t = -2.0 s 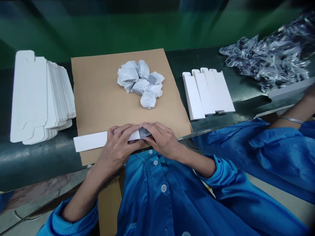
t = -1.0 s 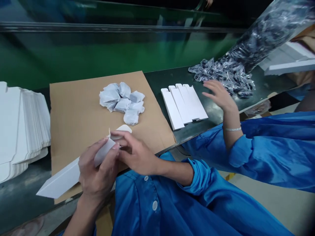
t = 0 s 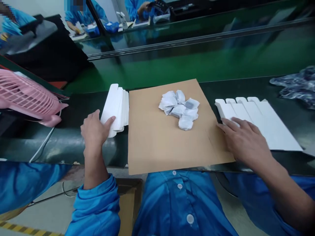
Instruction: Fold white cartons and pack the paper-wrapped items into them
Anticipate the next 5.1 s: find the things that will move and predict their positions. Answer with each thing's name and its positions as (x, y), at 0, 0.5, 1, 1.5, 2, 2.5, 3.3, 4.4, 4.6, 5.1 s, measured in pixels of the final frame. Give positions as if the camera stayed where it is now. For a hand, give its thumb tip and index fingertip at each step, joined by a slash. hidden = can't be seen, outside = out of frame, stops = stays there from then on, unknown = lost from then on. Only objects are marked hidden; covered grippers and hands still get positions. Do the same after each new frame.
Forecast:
white carton: (112, 108) (134, 95) (170, 151) (180, 152) (168, 149) (171, 162) (178, 163) (157, 143) (156, 146) (155, 146)
paper-wrapped item: (186, 123) (186, 123) (186, 123) (186, 123) (186, 123) (186, 123) (186, 123) (203, 144) (204, 143) (182, 145)
left hand: (115, 116)/(103, 111) (128, 124)/(123, 124) (151, 142)/(148, 141) (153, 146)/(154, 146) (173, 155)/(145, 131) (174, 159)/(166, 146) (178, 161)/(162, 132) (165, 158)/(178, 151) (170, 148)/(179, 140) (169, 152)/(175, 156)
right hand: (229, 133)/(218, 125) (173, 144)/(174, 121) (178, 160)/(174, 135) (186, 157)/(177, 142) (178, 159)/(176, 141) (182, 134)/(175, 136) (172, 156)/(166, 150) (206, 149)/(200, 137) (209, 149)/(204, 136) (185, 147)/(178, 139)

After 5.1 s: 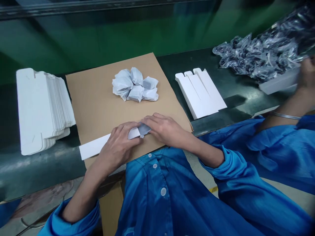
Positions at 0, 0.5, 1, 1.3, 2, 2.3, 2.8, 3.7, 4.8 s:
white carton: (109, 142) (108, 145) (104, 145) (159, 120) (193, 90) (203, 92) stops
white carton: (34, 110) (34, 110) (34, 110) (34, 110) (34, 110) (41, 110) (78, 102) (139, 143) (129, 152)
left hand: (133, 141)/(141, 142) (135, 145)/(141, 145) (132, 140)/(139, 134) (140, 143)/(138, 128) (135, 139)/(132, 127) (38, 113)/(29, 116) (82, 133)/(78, 134) (113, 142)/(117, 139) (138, 146)/(126, 136)
right hand: (148, 130)/(140, 124) (148, 137)/(140, 124) (136, 138)/(131, 127) (168, 93)/(162, 83) (193, 98)/(187, 91) (167, 113)/(162, 106) (118, 130)/(114, 106) (150, 142)/(139, 131) (133, 107)/(133, 118)

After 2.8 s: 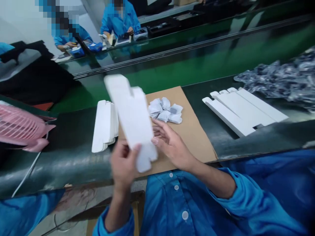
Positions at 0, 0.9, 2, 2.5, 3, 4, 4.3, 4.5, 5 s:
white carton: (133, 121) (166, 156) (158, 162) (160, 160) (160, 165) (153, 152) (147, 147) (146, 147) (145, 148)
paper-wrapped item: (164, 116) (164, 116) (164, 116) (164, 116) (164, 116) (164, 117) (175, 135) (176, 135) (182, 134)
left hand: (131, 140)/(127, 142) (146, 152)/(149, 150) (165, 159)/(157, 148) (168, 157)/(148, 140) (167, 161)/(150, 137) (151, 158)/(163, 146) (153, 151)/(154, 138) (159, 153)/(168, 143) (156, 153)/(168, 154)
right hand: (154, 141)/(152, 124) (176, 157)/(166, 146) (167, 126)/(164, 134) (158, 149)/(156, 145) (160, 154)/(155, 152) (165, 118)/(161, 119) (179, 140)/(182, 131) (180, 141)/(177, 130) (183, 143)/(178, 127)

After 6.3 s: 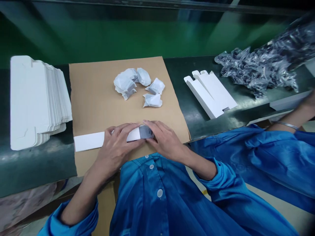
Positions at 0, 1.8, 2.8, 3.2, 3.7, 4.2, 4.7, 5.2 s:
white carton: (109, 138) (196, 106) (190, 104) stops
white carton: (28, 102) hidden (127, 145) (137, 145) (123, 127) (124, 154) (128, 157) (131, 163)
right hand: (147, 136)/(141, 120) (195, 82)/(183, 77) (141, 147)/(127, 133) (141, 151)/(131, 131) (136, 139)/(133, 118) (132, 125)/(125, 122) (119, 143)/(119, 138) (130, 152)/(122, 144)

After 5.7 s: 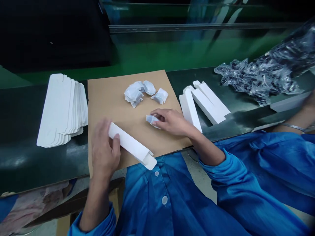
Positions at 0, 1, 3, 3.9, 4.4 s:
white carton: (130, 144) (117, 147) (168, 115) (203, 102) (203, 102)
white carton: (53, 109) (53, 109) (53, 109) (56, 108) (134, 115)
paper-wrapped item: (154, 121) (155, 132) hidden hidden hidden
left hand: (120, 137)/(114, 120) (133, 147)/(145, 147) (99, 144)/(88, 131) (56, 116)/(42, 116) (122, 140)/(117, 138)
right hand: (154, 118)/(151, 112) (157, 136)/(153, 126) (173, 106)/(170, 94) (177, 125)/(169, 116) (134, 119)/(134, 105)

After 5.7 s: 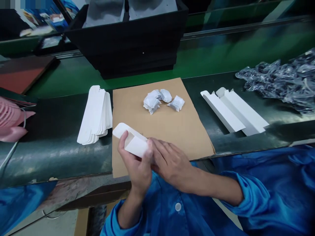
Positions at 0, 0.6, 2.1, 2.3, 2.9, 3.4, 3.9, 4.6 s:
white carton: (136, 144) (153, 160) (146, 142) (144, 141) (140, 141) (138, 143) (135, 145) (132, 149)
paper-wrapped item: (177, 103) (177, 103) (179, 130) (173, 148) (189, 125) (169, 150) (163, 141) (157, 141)
left hand: (149, 148)/(126, 131) (157, 154)/(152, 146) (146, 153)/(152, 138) (149, 152)/(157, 142) (152, 152)/(166, 144) (152, 152)/(160, 156) (154, 148)/(163, 149) (151, 147)/(156, 146)
right hand: (152, 162)/(147, 142) (159, 124)/(159, 135) (182, 112)/(175, 110) (181, 117)/(177, 114) (198, 125)/(191, 120) (175, 153)/(169, 144) (168, 145)/(165, 133) (161, 144)/(158, 127)

